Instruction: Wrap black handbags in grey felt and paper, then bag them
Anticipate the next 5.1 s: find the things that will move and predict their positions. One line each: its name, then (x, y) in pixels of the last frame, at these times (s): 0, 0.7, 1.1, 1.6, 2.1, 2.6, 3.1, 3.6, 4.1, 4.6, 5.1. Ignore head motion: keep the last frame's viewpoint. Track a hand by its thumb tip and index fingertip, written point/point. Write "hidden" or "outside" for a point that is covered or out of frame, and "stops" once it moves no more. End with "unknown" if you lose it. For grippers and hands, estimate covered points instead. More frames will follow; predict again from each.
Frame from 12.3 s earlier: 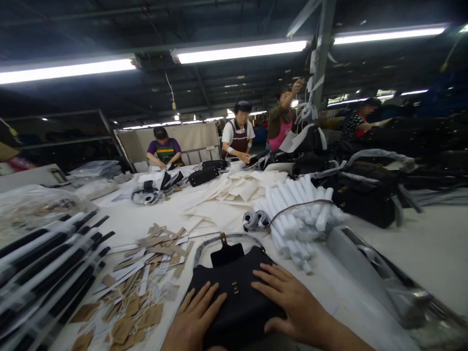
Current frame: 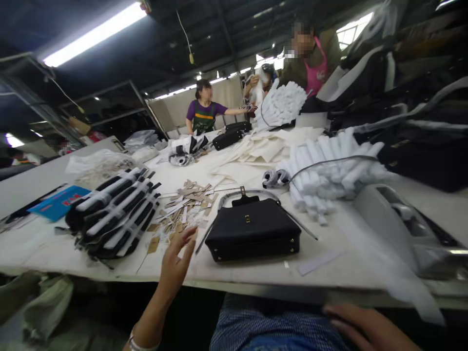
black handbag with gold clasp: (251, 226) (248, 230) (248, 234) (245, 232) (245, 235) (250, 235) (247, 233) stops
thin translucent white wrapping sheet: hidden hidden hidden hidden hidden (234, 177) (231, 176) (237, 231) (241, 230) (246, 226) (247, 229)
left hand: (195, 239)/(196, 229) (235, 248)/(249, 234) (241, 265)/(252, 249) (245, 268)/(252, 248) (246, 269)/(253, 249) (249, 262)/(253, 247) (250, 270)/(251, 245) (247, 272)/(251, 254) (246, 273)/(250, 249) (254, 245)/(257, 231) (249, 245)/(249, 232)

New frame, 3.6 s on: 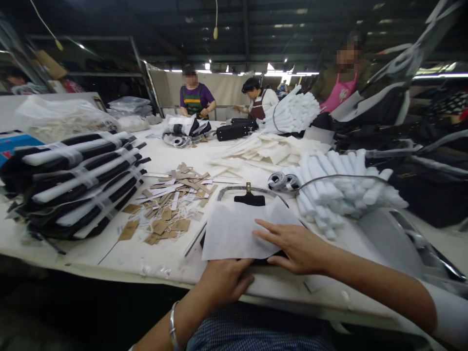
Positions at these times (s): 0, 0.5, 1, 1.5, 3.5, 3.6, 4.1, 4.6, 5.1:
black handbag with gold clasp: (252, 234) (252, 232) (257, 232) (256, 232) hidden (254, 217) (255, 222) (256, 243) (257, 251)
thin translucent white wrapping sheet: (245, 230) (249, 230) (257, 227) (255, 231) hidden (254, 220) (255, 225) (256, 246) (256, 253)
left hand: (251, 281)/(257, 260) (249, 281)/(256, 254) (268, 250)/(271, 234) (256, 249)/(256, 234) unknown
right hand: (273, 259)/(257, 238) (271, 260)/(254, 242) (273, 261)/(257, 242) (270, 248)/(258, 234) unknown

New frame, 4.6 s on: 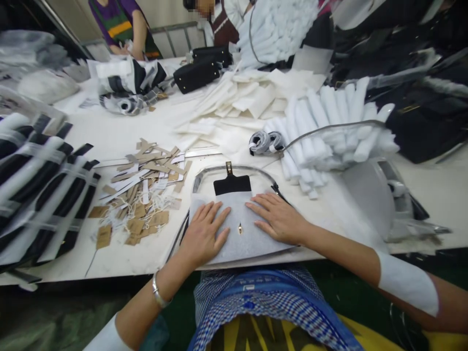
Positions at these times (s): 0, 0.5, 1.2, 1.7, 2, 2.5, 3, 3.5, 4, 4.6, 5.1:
black handbag with gold clasp: (238, 224) (239, 234) (233, 205) (232, 199) (234, 206) (236, 209) (240, 222) (238, 225) (237, 231) stops
thin translucent white wrapping sheet: (239, 226) (239, 235) (233, 205) (233, 203) (235, 210) (239, 210) (243, 224) (246, 225) (238, 237) (231, 236) (231, 236)
left hand: (228, 229)/(231, 209) (225, 241)/(230, 219) (221, 203)/(219, 199) (217, 199)/(218, 200) (219, 200)/(221, 198) (224, 201)/(230, 201) (237, 249)/(239, 216) (237, 247)/(239, 219) (239, 251)/(237, 223) (239, 259)/(250, 249) (238, 264)/(250, 249)
right hand: (255, 223)/(248, 204) (261, 233)/(249, 215) (251, 195)/(249, 196) (255, 192)/(252, 197) (255, 198)/(245, 195) (257, 198)/(246, 198) (251, 197)/(247, 197) (228, 176)/(226, 175) (245, 230)/(233, 230) (241, 232)/(235, 231) (239, 228)/(238, 228)

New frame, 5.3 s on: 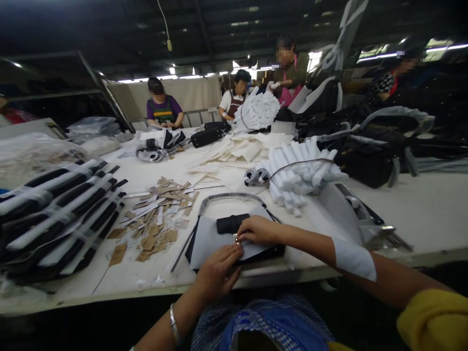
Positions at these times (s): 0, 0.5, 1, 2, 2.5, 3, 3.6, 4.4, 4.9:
thin translucent white wrapping sheet: (231, 243) (235, 241) (235, 238) (236, 238) hidden hidden (234, 236) stops
flat white foam strip: hidden hidden hidden hidden (206, 169) (224, 174) (235, 240) (238, 238) (240, 241)
left hand: (237, 268)/(245, 251) (236, 263)/(245, 251) (237, 259)/(247, 245) (235, 256)/(245, 247) unknown
right hand: (240, 239)/(237, 238) (262, 260)/(251, 239) (307, 256)/(296, 242) (246, 176)/(243, 173) (211, 173)/(210, 167) (238, 178)/(229, 174) (268, 235)/(250, 241) (268, 240)/(252, 242) (294, 213)/(284, 208)

